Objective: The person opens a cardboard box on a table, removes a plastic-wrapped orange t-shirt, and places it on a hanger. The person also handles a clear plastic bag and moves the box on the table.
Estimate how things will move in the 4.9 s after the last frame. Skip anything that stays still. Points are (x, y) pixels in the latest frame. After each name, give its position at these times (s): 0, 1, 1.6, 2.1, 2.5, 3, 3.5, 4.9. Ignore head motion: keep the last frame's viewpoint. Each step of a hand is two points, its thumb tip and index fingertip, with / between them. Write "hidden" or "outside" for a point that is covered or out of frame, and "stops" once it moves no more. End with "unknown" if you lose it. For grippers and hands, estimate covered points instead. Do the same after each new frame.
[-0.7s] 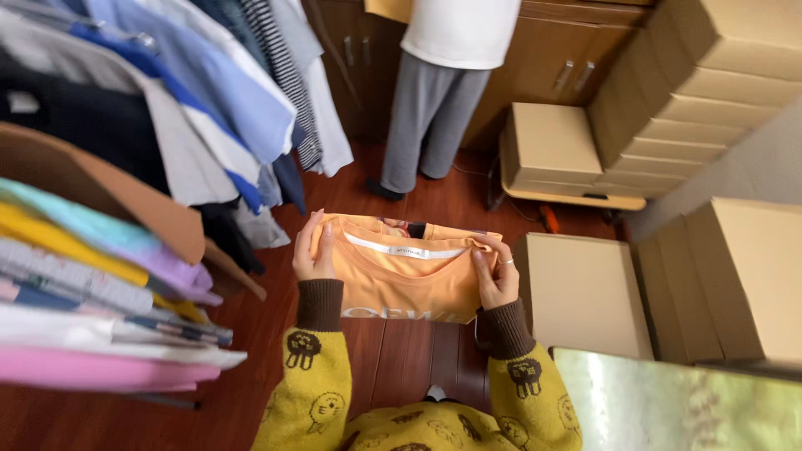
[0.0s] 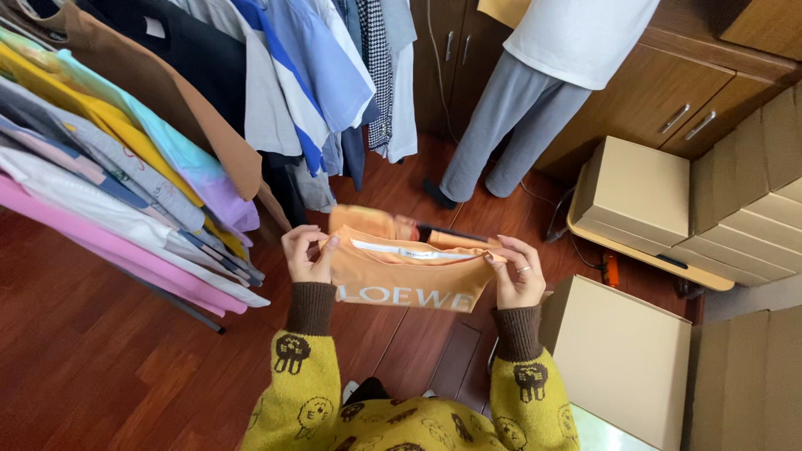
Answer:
orange printed t-shirt: (407, 273) (402, 278) (364, 189) (336, 137) (317, 117) (298, 108) (286, 109) (336, 70)
left hand: (337, 238)/(326, 243) (334, 222)/(322, 225) (302, 144)/(293, 147) (266, 94)/(259, 101) (235, 79)/(229, 86) (192, 74)/(189, 83) (166, 75)/(164, 88) (248, 54)/(254, 67)
right hand: (489, 254)/(492, 254) (491, 235)/(493, 237) (441, 147)/(445, 143) (400, 80)/(400, 81) (369, 58)/(372, 59) (314, 18)/(326, 33) (248, 1)/outside outside

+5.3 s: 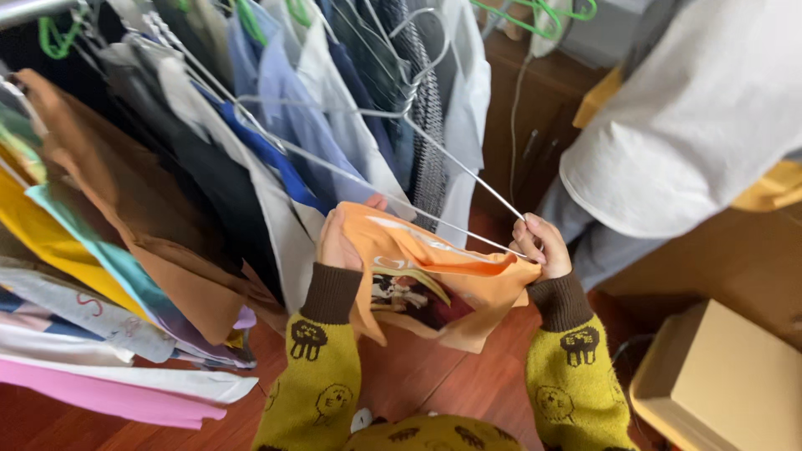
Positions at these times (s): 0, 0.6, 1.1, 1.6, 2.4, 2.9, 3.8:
orange printed t-shirt: (426, 278) (470, 315) (474, 322) (484, 336) (494, 348) (493, 346) (479, 306)
white wire hanger: (395, 157) (425, 206) (494, 230) (528, 231) (504, 274) (498, 281) (517, 266)
left hand: (346, 207)/(352, 224) (387, 231)/(410, 241) (460, 249)/(467, 262) (468, 259)/(467, 279) (497, 279)/(498, 304) (451, 269)/(466, 270) (400, 257)/(406, 272)
right hand: (530, 221)/(516, 238) (546, 259)/(532, 264) (538, 234)/(511, 244) (581, 218)/(574, 267) (527, 242)/(536, 277) (523, 252)/(537, 282) (571, 228)/(564, 245)

